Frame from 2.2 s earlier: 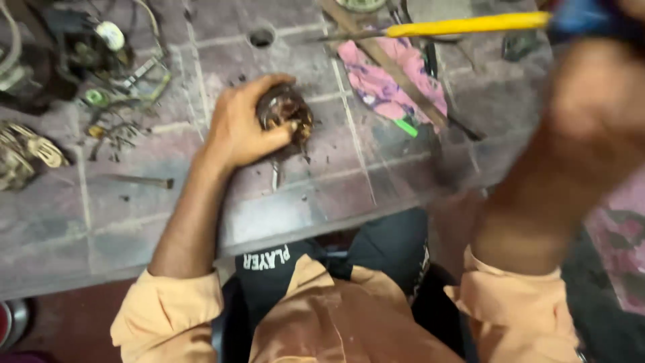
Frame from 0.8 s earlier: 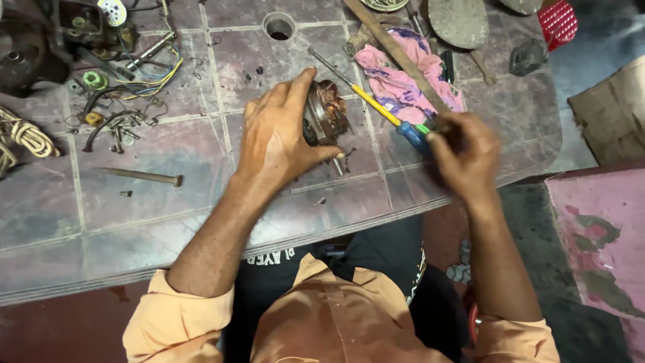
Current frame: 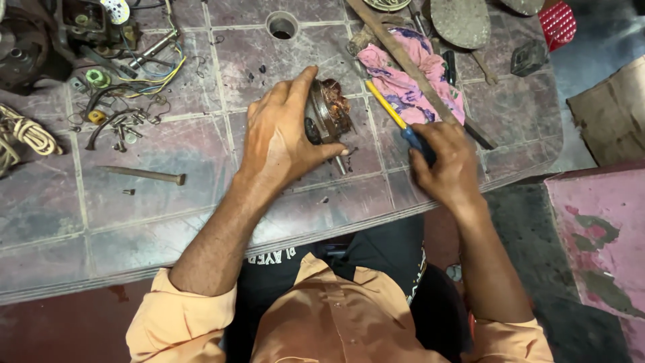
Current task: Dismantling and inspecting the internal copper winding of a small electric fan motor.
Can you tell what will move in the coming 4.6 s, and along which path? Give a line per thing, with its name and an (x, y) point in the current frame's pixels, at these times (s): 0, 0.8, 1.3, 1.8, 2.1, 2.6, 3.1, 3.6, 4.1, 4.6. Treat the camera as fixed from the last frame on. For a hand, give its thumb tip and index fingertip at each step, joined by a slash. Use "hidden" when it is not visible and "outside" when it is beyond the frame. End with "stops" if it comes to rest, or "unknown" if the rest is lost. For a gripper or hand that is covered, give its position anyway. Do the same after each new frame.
fan motor stator with copper winding: (328, 112) (324, 114) (326, 113) (321, 110) (323, 112) (324, 103) (320, 105) (317, 102) (319, 110) (327, 115)
yellow and blue screwdriver: (391, 111) (417, 214) (418, 214) (457, 174) (458, 126) (399, 203) (429, 183) (415, 175) (445, 91) (441, 98)
left hand: (340, 153)/(311, 65) (346, 141)/(305, 68) (343, 137)/(305, 71) (341, 130)/(307, 79) (343, 134)/(315, 80) (350, 130)/(300, 81) (344, 129)/(299, 86) (334, 122)/(301, 81) (336, 133)/(302, 84) (348, 153)/(312, 75)
right hand: (415, 152)/(417, 126) (441, 255)/(446, 237) (441, 265)/(436, 241) (494, 213)/(485, 183) (502, 142)/(495, 120) (419, 277)/(413, 242) (472, 212)/(457, 188) (468, 232)/(458, 194) (497, 95)/(491, 69) (446, 129)/(457, 118)

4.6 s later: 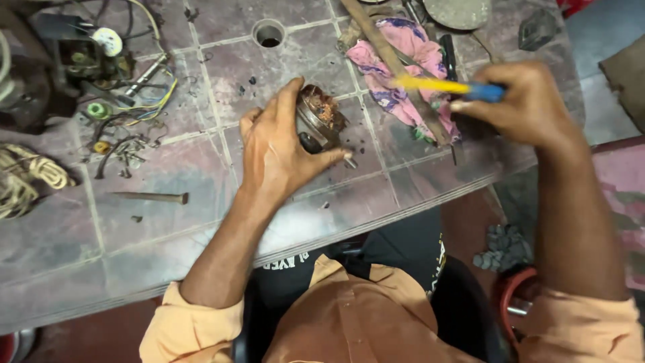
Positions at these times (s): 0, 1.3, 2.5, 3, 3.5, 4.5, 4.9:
yellow and blue screwdriver: (443, 87) (363, 73) stops
left hand: (344, 155)/(299, 79) (339, 146)/(300, 87) (342, 144)/(301, 89) (339, 147)/(302, 88) (338, 150)/(298, 87) (340, 150)/(302, 92) (340, 153)/(305, 94)
right hand: (451, 119)/(463, 105) (333, 105)/(328, 98) (338, 126)/(336, 106) (355, 113)/(361, 77) (410, 88)/(407, 78) (352, 142)/(354, 138) (356, 157)/(356, 150)

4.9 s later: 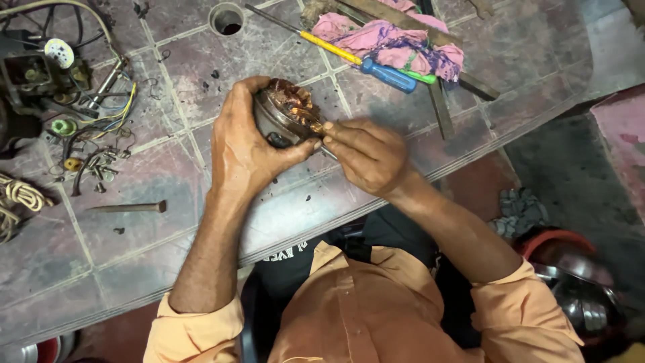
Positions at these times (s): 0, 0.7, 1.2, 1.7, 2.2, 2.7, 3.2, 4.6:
rusty hacksaw blade: (398, 18) (398, 18) (386, 13) (431, 28) (504, 54) (277, 108) (289, 111) (209, 160)
left hand: (315, 141)/(267, 82) (316, 143)/(267, 76) (315, 144)/(268, 76) (313, 147)/(266, 79) (312, 153)/(261, 78) (313, 151)/(251, 79) (315, 151)/(247, 77) (311, 144)/(261, 74)
right hand: (333, 144)/(330, 136) (445, 97)/(447, 89) (449, 27)/(448, 14) (463, 8)/outside (468, 120)/(471, 111) (370, 156)/(359, 135) (377, 174)/(375, 148) (303, 118)/(295, 99)

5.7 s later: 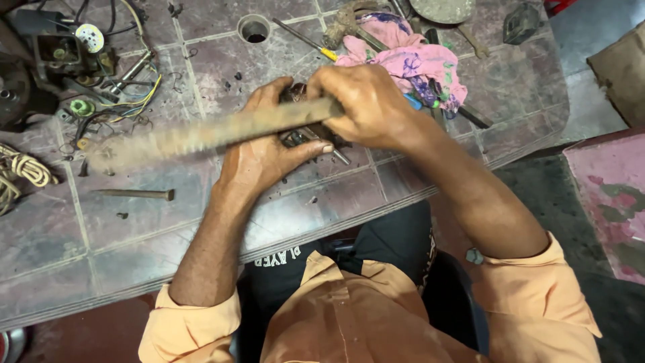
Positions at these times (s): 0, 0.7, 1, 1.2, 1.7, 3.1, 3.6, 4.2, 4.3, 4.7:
fan motor stator with copper winding: (302, 116) (304, 113) (304, 113) (305, 114) (306, 111) (315, 111) (308, 108) (320, 115) stops
rusty hacksaw blade: (222, 132) (334, 93) (309, 107) (305, 107) (326, 118) (333, 113) (350, 136) (302, 78) (306, 84) (314, 114)
left hand: (326, 150)/(289, 78) (324, 154)/(271, 76) (324, 147)/(273, 78) (325, 145)/(276, 78) (323, 145)/(277, 86) (329, 143)/(283, 99) (324, 144)/(275, 100) (330, 154)/(289, 95) (331, 156)/(290, 98) (347, 156)/(283, 71)
right hand: (323, 112)/(321, 95) (402, 173)/(397, 142) (374, 200)/(371, 150) (386, 190)/(358, 151) (397, 197)/(377, 157) (393, 185)/(400, 179) (402, 200)/(411, 192) (351, 155)/(362, 141) (353, 165)/(363, 148) (356, 177)/(356, 157)

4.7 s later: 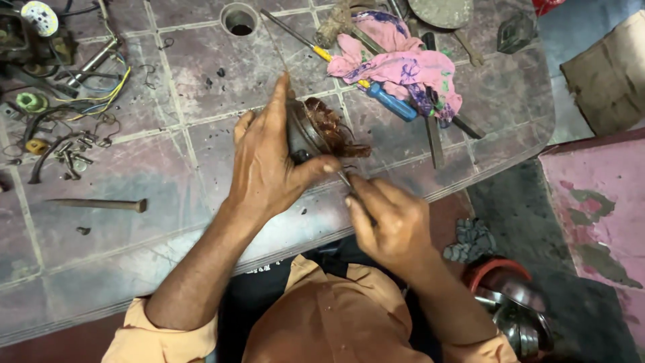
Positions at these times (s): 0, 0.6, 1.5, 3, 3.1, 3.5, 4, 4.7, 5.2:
fan motor stator with copper winding: (314, 131) (327, 132) (330, 129) (316, 133) (317, 133) (317, 127) (318, 103) stops
rusty hacksaw blade: (307, 126) (286, 117) (284, 113) (297, 103) (299, 96) (305, 96) (312, 67) (298, 60) (319, 90)
left hand: (342, 173)/(274, 76) (314, 138)/(312, 98) (316, 136)/(316, 93) (332, 171)/(284, 93) (332, 171)/(283, 93) (334, 166)/(281, 95) (328, 145)/(275, 74) (333, 144)/(283, 79) (323, 147)/(273, 73)
right hand: (351, 197)/(353, 176) (356, 161)/(347, 118) (352, 154)/(336, 104) (374, 192)/(367, 152) (375, 192)/(364, 149) (368, 186)/(369, 154) (367, 153)/(372, 153) (362, 142)/(363, 136) (366, 162)/(374, 157)

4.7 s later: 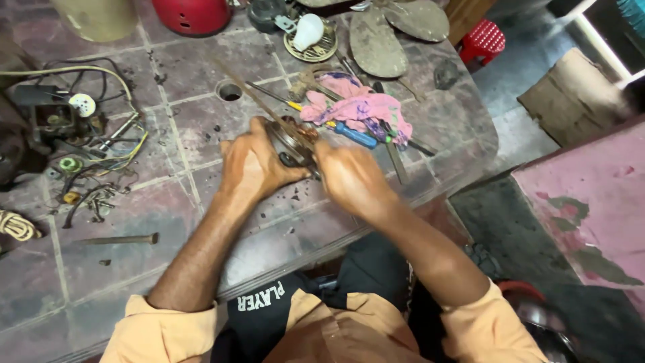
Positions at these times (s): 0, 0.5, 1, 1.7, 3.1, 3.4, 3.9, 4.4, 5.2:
rusty hacksaw blade: (272, 114) (291, 133) (316, 159) (285, 124) (276, 108) (323, 162) (395, 81) (286, 120) (301, 137)
left hand: (309, 173)/(265, 130) (302, 176)/(257, 127) (303, 172)/(258, 126) (305, 176)/(262, 123) (306, 174)/(264, 122) (306, 175)/(264, 123) (304, 176)/(263, 117) (307, 176)/(261, 116) (305, 173)/(263, 127)
right hand: (329, 166)/(330, 161) (335, 181)/(341, 177) (361, 210)/(368, 209) (329, 177)/(335, 174) (315, 168)/(324, 168) (359, 217)/(366, 220) (396, 146)/(386, 138) (340, 190)/(328, 147) (356, 217)/(339, 167)

